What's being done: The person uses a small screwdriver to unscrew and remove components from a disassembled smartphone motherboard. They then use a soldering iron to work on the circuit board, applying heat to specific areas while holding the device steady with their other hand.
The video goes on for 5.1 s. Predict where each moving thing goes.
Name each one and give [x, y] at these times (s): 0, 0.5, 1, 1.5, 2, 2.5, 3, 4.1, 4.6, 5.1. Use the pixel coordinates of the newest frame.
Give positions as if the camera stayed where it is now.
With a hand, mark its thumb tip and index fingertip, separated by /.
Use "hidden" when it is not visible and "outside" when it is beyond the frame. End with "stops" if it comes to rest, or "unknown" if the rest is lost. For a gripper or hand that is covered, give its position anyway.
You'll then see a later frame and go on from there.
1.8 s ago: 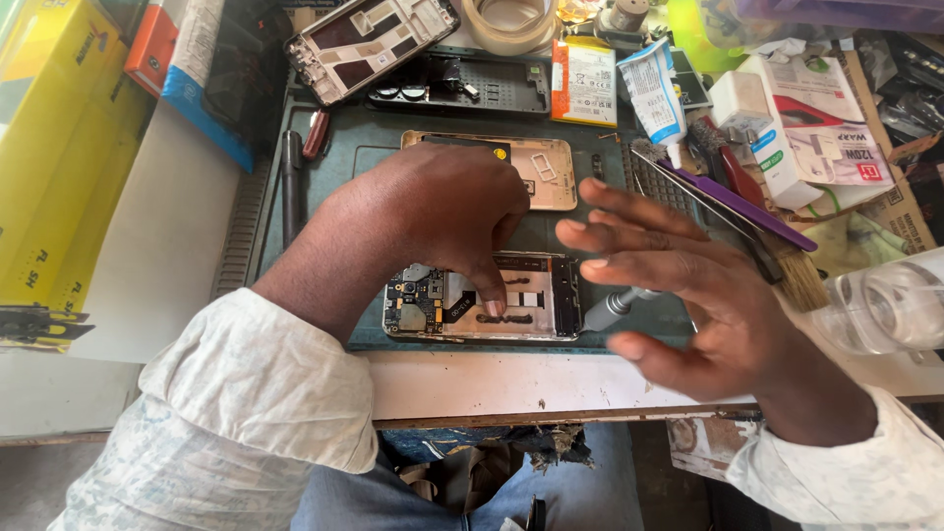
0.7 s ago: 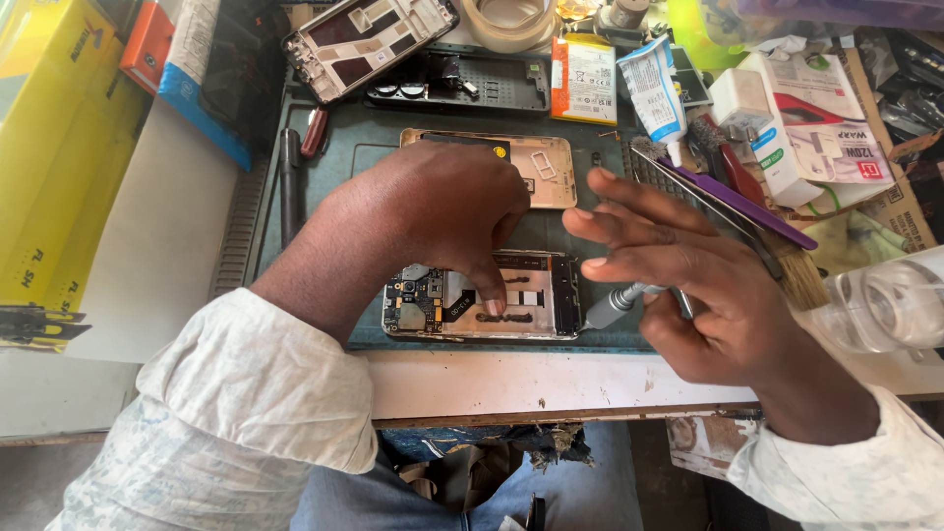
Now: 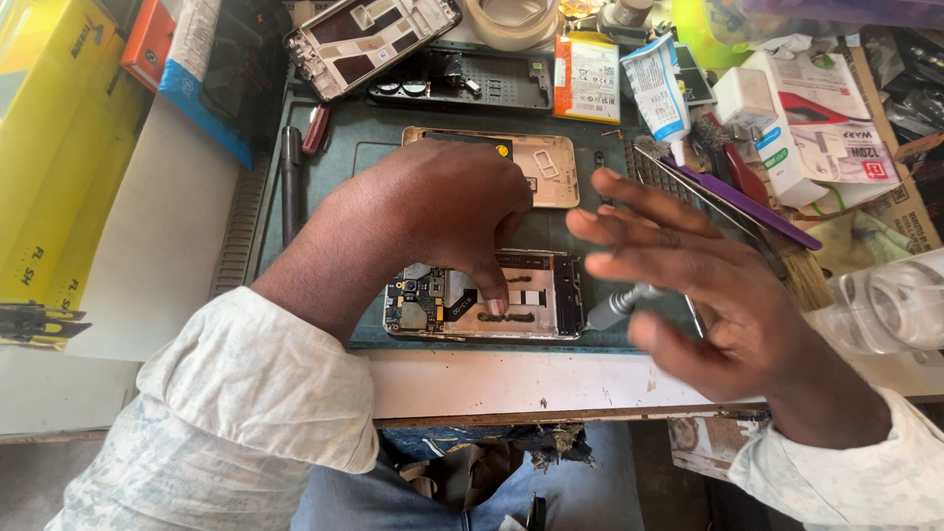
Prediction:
small grey precision screwdriver: [625, 301] [624, 287] [637, 302] [615, 333] [606, 328] [608, 341] [597, 333] [642, 286] [644, 289] [643, 294]
right hand: [634, 323]/[606, 266] [613, 320]/[604, 218] [620, 318]/[583, 290] [593, 350]/[594, 328] [586, 353]/[580, 312] [599, 364]/[586, 325] [585, 351]/[587, 315] [622, 292]/[611, 287] [614, 301]/[607, 282] [608, 304]/[603, 287]

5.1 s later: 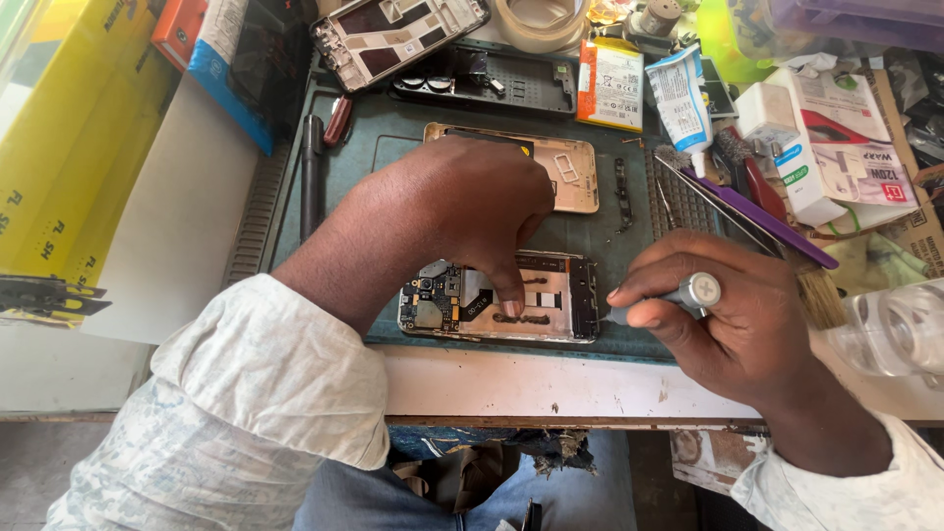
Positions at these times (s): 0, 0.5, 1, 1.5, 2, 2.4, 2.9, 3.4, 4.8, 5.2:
small grey precision screwdriver: [667, 302] [666, 297] [673, 301] [672, 302] [655, 276] [666, 274] [669, 263] [684, 217] [699, 276] [655, 296]
left hand: [504, 314]/[502, 246] [506, 313]/[503, 247] [503, 313]/[500, 247] [505, 312]/[502, 246] [506, 314]/[501, 245] [505, 314]/[500, 245] [505, 316]/[499, 248] [507, 340]/[478, 250] [576, 258]/[528, 263] [566, 261]/[527, 261]
right hand: [631, 311]/[624, 293] [630, 300]/[627, 296] [643, 308]/[636, 293] [636, 311]/[629, 294] [607, 312]/[605, 282] [623, 310]/[624, 291] [624, 296]/[624, 283] [641, 244]/[648, 194] [672, 292]/[740, 225] [628, 313]/[667, 262]

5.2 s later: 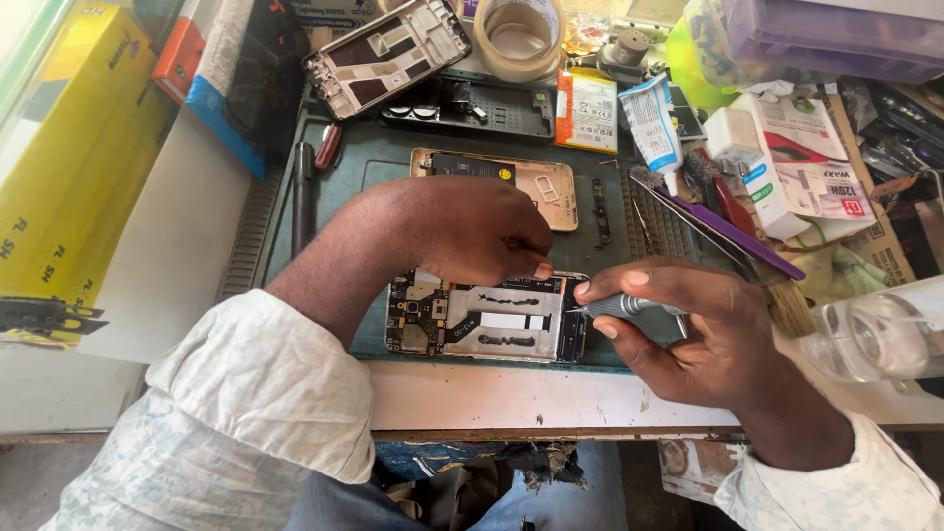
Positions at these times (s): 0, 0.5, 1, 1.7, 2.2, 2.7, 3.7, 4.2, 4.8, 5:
small grey precision screwdriver: [628, 305] [607, 300] [602, 291] [619, 303] [600, 281] [606, 279] [607, 287] [601, 289] [595, 303] [592, 299]
left hand: [548, 275]/[513, 275] [539, 276]/[511, 272] [536, 276]/[515, 273] [546, 285]/[519, 274] [537, 285]/[515, 270] stops
right hand: [606, 323]/[635, 274] [584, 324]/[607, 272] [576, 340]/[593, 241] [596, 321]/[604, 254] [604, 286]/[571, 218] [628, 288]/[588, 210] [617, 306]/[594, 228] [600, 309]/[587, 233] [602, 309]/[584, 241] [609, 311]/[580, 242]

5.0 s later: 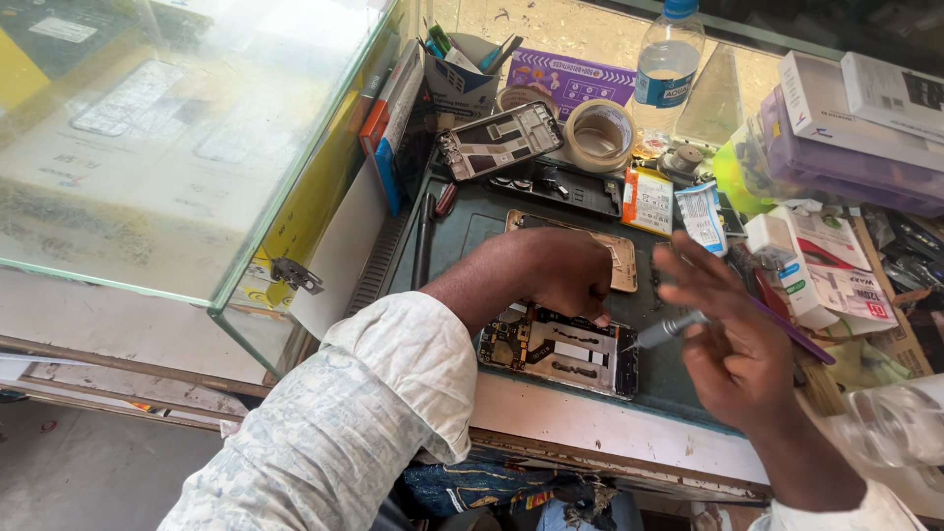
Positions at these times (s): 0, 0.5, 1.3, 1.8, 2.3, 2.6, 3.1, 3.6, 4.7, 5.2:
small grey precision screwdriver: [667, 329] [670, 325] [685, 315] [683, 314] [680, 317] [673, 321] [688, 318] [700, 304] [680, 310] [704, 298]
right hand: [676, 343]/[665, 282] [695, 328]/[664, 277] [693, 327]/[685, 263] [685, 333]/[684, 265] [687, 335]/[679, 273] [659, 345]/[674, 276] [678, 336]/[701, 262] [688, 324]/[692, 272] [674, 315]/[674, 298] [680, 313]/[697, 292]

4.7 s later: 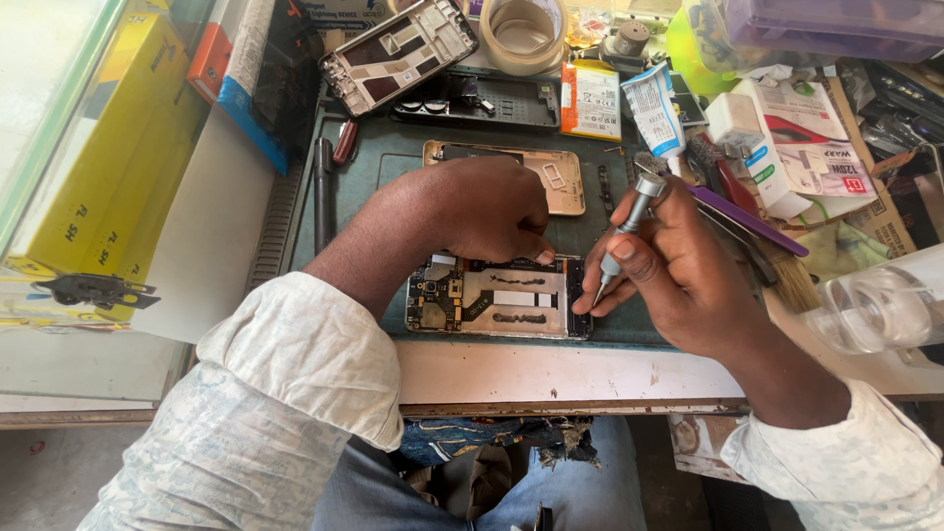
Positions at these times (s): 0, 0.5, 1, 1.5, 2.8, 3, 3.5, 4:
small grey precision screwdriver: [627, 233] [652, 215] [648, 208] [636, 216] stops
left hand: [545, 259]/[514, 254] [547, 278]/[508, 257] [529, 302]/[511, 259] stops
right hand: [620, 241]/[619, 220] [627, 237]/[644, 209] [620, 235]/[645, 199] [612, 244]/[629, 207] [632, 238]/[628, 163] [653, 231]/[628, 164] [665, 223]/[632, 163] [648, 222]/[632, 157]

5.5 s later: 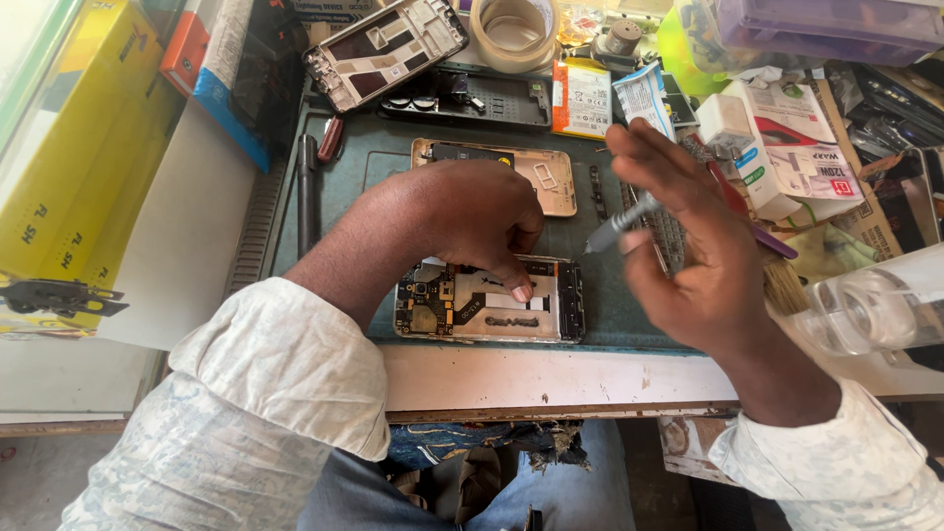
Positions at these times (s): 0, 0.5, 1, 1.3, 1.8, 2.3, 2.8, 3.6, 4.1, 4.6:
small grey precision screwdriver: [619, 224] [623, 221] [628, 224] [645, 219] [632, 222] [635, 228] [633, 230] [637, 223] [624, 222] [627, 222]
right hand: [628, 232]/[617, 163] [602, 244]/[626, 159] [607, 244]/[632, 152] [623, 239]/[671, 140] [611, 242]/[638, 151] [616, 247]/[641, 158] [611, 249]/[633, 165] [610, 245]/[634, 167] [614, 247]/[638, 163] [598, 245]/[624, 162]

